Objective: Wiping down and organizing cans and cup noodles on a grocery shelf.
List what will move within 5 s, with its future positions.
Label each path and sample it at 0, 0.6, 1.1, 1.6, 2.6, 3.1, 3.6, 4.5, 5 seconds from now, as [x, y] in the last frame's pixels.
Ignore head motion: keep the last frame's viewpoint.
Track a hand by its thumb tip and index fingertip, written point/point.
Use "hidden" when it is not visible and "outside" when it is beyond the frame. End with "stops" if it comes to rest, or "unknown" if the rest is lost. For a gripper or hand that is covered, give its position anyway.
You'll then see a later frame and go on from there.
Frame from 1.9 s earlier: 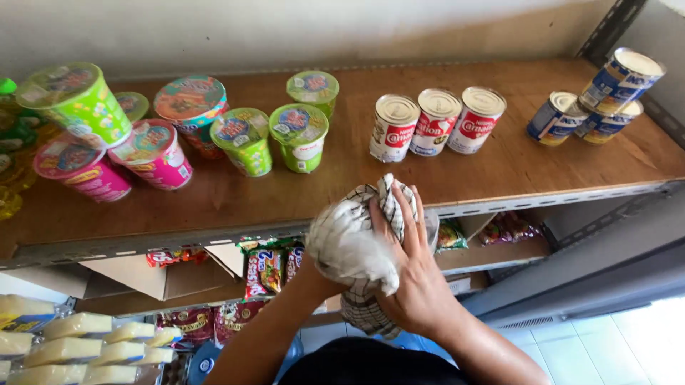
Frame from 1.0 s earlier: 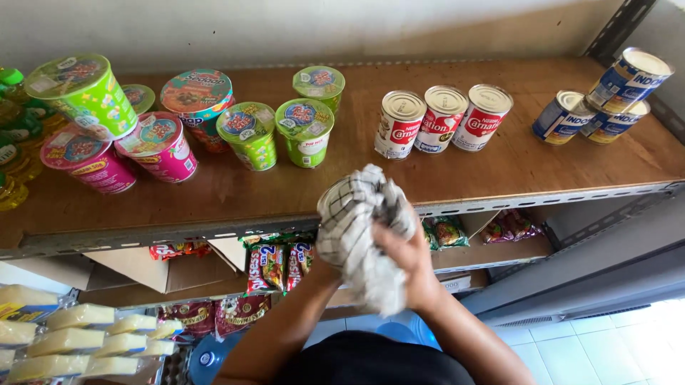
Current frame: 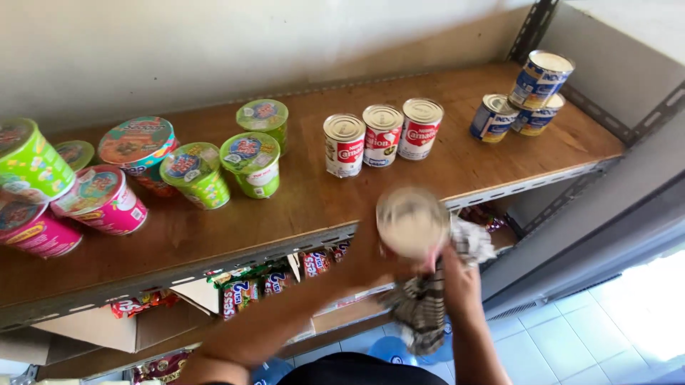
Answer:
checkered cloth: [430, 289] [500, 295] [484, 291] [477, 291] [472, 279] [440, 268] [431, 270] [328, 268] [425, 206]
red and white Carnation can: [412, 230] [404, 80] [401, 77] [401, 79] [394, 91] stops
green Pop Mie noodle cup: [253, 164] [253, 164] [253, 164] [253, 164] [253, 164] [242, 184] [246, 209] [287, 291] [366, 235]
left hand: [420, 256]/[401, 203] [413, 85]/[404, 51] [427, 71]/[388, 32] [417, 76]/[400, 34] [337, 111]/[292, 56] [262, 210]/[244, 151] [264, 239]/[263, 171] [322, 313]/[268, 251] [228, 195]/[142, 170]
right hand: [451, 243]/[437, 235] [529, 273]/[515, 263] [507, 271]/[494, 264] [497, 268]/[485, 260] [486, 263]/[481, 251] [451, 250]/[446, 244] [439, 248]/[436, 239] [313, 317]/[307, 254] [393, 231]/[414, 204]

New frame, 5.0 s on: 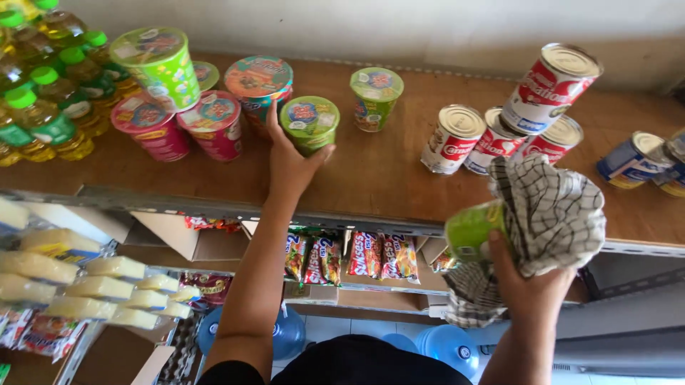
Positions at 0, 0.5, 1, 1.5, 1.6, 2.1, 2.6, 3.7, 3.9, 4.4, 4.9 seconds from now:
checkered cloth: [541, 222] [587, 179] [603, 200] [660, 213] [659, 214] outside [387, 181] [389, 215] [414, 156] [356, 184] [335, 109]
green Pop Mie noodle cup: [479, 230] [537, 198] [548, 182] [576, 184] stops
green Pop Mie noodle cup: [309, 124] [228, 157] stops
green Pop Mie noodle cup: [376, 96] [376, 96] [376, 96] [371, 95] [364, 84] [472, 165] [316, 260] [244, 289] [251, 287] [238, 295] [237, 297]
left hand: [333, 148]/[270, 101] [263, 175]/[193, 152] [302, 170]/[244, 157] [385, 108]/[342, 64] [383, 100]/[346, 63] [472, 203]/[459, 131] [321, 309]/[320, 221] [247, 325]/[228, 251] [253, 324]/[236, 248] [244, 327]/[220, 255] [243, 330]/[220, 258]
right hand: [493, 235]/[526, 216] [541, 187]/[575, 181] [577, 207]/[601, 197] [641, 213]/[644, 200] [650, 217]/[637, 199] outside [410, 164]/[411, 143] [381, 155]/[384, 133] [395, 27]/outside [363, 170]/[357, 141] [340, 131]/[341, 123]

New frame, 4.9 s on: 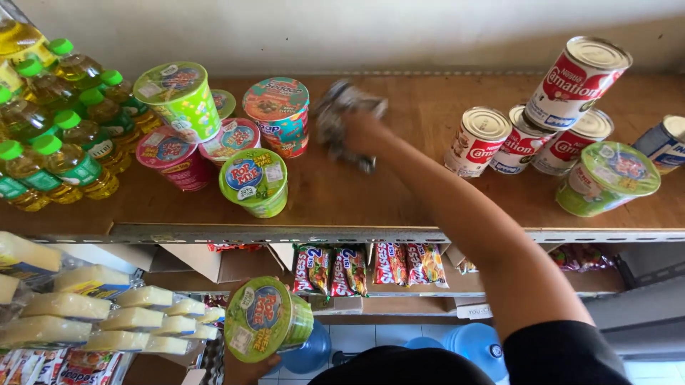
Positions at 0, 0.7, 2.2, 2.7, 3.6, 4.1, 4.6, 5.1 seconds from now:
checkered cloth: [345, 118] [430, 291] [443, 276] [456, 261] [577, 288] [638, 297] [616, 234] [596, 219]
green Pop Mie noodle cup: [606, 179] [606, 179] [606, 179] [606, 179] [606, 179] [606, 179] [606, 179] [608, 162]
green Pop Mie noodle cup: [268, 319] [334, 266] [395, 257] [403, 253] [410, 134] [407, 127] [413, 125] [415, 125]
left hand: [278, 353]/[246, 279] [356, 303]/[318, 232] [381, 276]/[382, 233] [373, 250]/[375, 215] [408, 137]/[388, 98] [416, 149]/[391, 112] [413, 151]/[387, 102] [421, 151]/[395, 100]
right hand: [352, 139]/[352, 130] [449, 294]/[422, 257] [419, 306]/[432, 262] [428, 285]/[444, 249] [561, 295]/[596, 270] [621, 293]/[680, 283] [593, 193]/outside [589, 186]/[623, 158]

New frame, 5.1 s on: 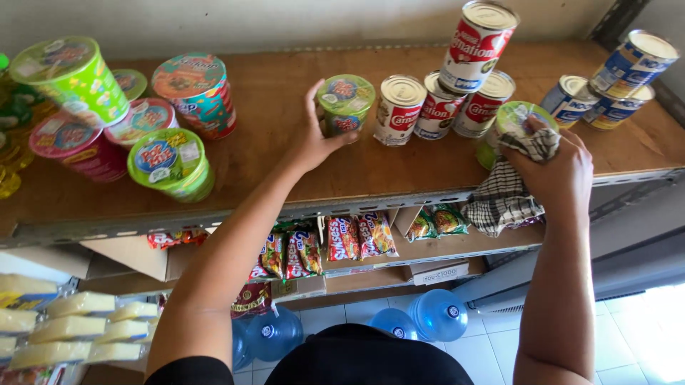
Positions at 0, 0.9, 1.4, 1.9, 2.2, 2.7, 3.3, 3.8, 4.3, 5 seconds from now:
checkered cloth: [512, 182] [438, 241] [391, 269] [371, 268] [354, 259] [335, 280] [444, 241] [440, 242] [437, 241] [408, 240]
green Pop Mie noodle cup: [516, 128] [333, 232] [301, 223] [327, 231] [309, 218] [282, 216] [285, 124] [277, 119] stops
left hand: [354, 132]/[323, 81] [350, 277]/[325, 194] [322, 252]/[283, 200] [287, 234]/[321, 220] [315, 234]/[287, 195] [281, 235]/[274, 202] [306, 136]/[254, 96] [295, 144]/[244, 97] [301, 139]/[249, 94] [219, 177]/[109, 182]
right hand: [503, 151]/[529, 124] [423, 231]/[422, 199] [394, 278]/[383, 253] [341, 271]/[360, 213] [335, 278]/[338, 242] [342, 274]/[338, 248] [445, 243]/[451, 220] [437, 242]/[440, 220] [433, 243]/[435, 221] [406, 242]/[406, 211]

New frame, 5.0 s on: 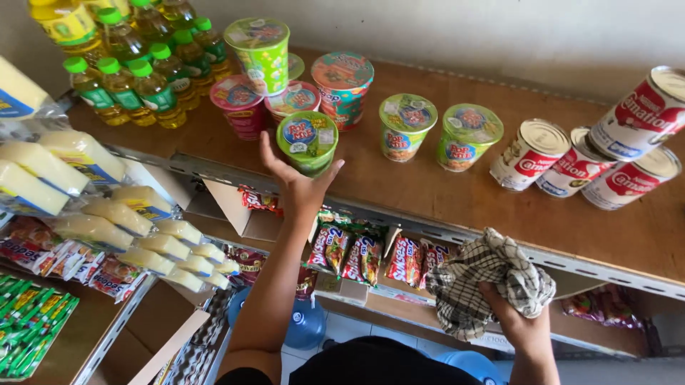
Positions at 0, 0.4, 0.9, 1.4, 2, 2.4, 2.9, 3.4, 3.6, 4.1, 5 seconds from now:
checkered cloth: [487, 282] [486, 253] [393, 253] [447, 253] [426, 262] [429, 258] [465, 255] [523, 272] [574, 280] [609, 304] [407, 165]
green Pop Mie noodle cup: [307, 142] [381, 231] [389, 228] [396, 226] [389, 224] [394, 211] [407, 254] [402, 176] [446, 176] [457, 165] [469, 169]
left hand: [340, 160]/[267, 135] [387, 252]/[372, 204] [389, 268]/[375, 219] [396, 268]/[386, 210] [392, 261]/[396, 215] [391, 252]/[381, 205] [395, 267]/[400, 225] [411, 214]/[393, 167] [450, 211]/[431, 159] [468, 202]/[443, 144] [416, 199]/[402, 164]
right hand: [485, 283]/[495, 254] [474, 265]/[491, 229] [380, 284]/[378, 229] [411, 272]/[426, 236] [410, 274]/[428, 252] [410, 267]/[429, 220] [453, 273]/[455, 248] [531, 273]/[548, 254] [592, 284]/[610, 272] [613, 295]/[640, 287] [656, 198]/outside

